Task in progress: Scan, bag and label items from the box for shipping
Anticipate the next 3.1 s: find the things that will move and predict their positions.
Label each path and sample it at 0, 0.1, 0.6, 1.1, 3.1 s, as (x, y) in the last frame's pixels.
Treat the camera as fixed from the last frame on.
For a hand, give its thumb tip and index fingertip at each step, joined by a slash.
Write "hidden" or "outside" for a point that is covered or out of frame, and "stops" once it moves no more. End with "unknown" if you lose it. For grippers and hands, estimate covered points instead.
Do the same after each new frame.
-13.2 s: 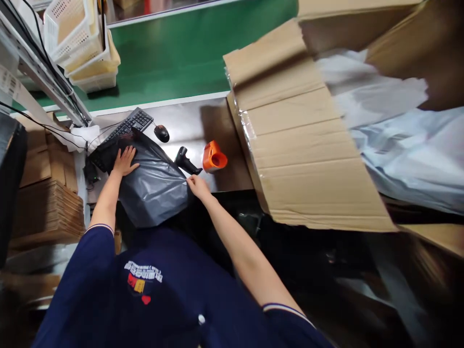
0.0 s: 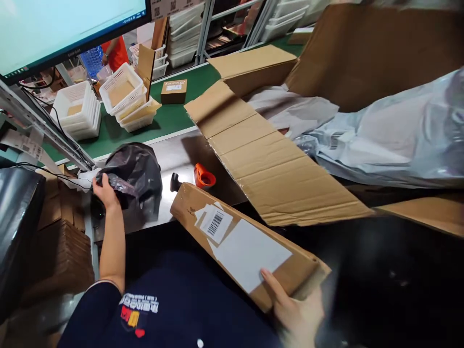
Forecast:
dark gray plastic mailer bag: (133, 176) (129, 168) (142, 183) (146, 187) (141, 195)
flat cardboard box with barcode label: (245, 246) (246, 249) (270, 262) (251, 274) (204, 265)
left hand: (103, 179)/(100, 179) (109, 188)/(106, 189) (157, 211)/(151, 208) (155, 226)/(150, 213) (144, 214)/(146, 216)
right hand: (259, 261)/(291, 260) (259, 262)/(290, 262) (279, 276)/(317, 277) (280, 295)/(292, 294) (234, 269)/(236, 262)

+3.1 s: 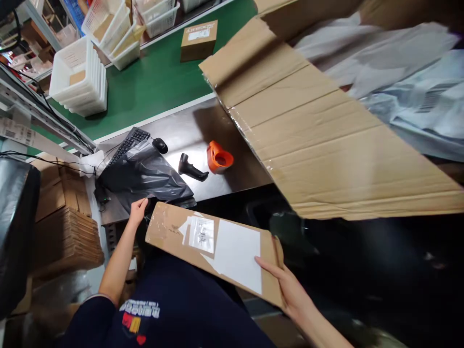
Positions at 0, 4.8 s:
dark gray plastic mailer bag: (145, 180) (175, 184)
left hand: (149, 199)/(152, 200) (161, 234)/(156, 232)
right hand: (248, 259)/(250, 249) (221, 207)/(221, 201)

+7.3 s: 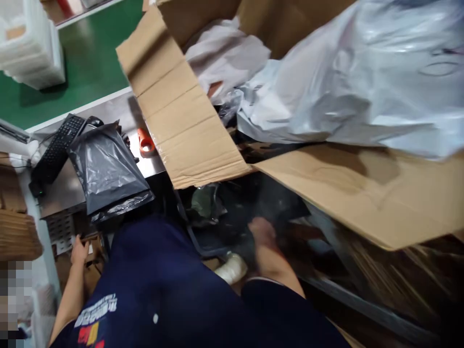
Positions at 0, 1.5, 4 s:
left hand: (87, 240)/(80, 235) (81, 198)/(91, 203) outside

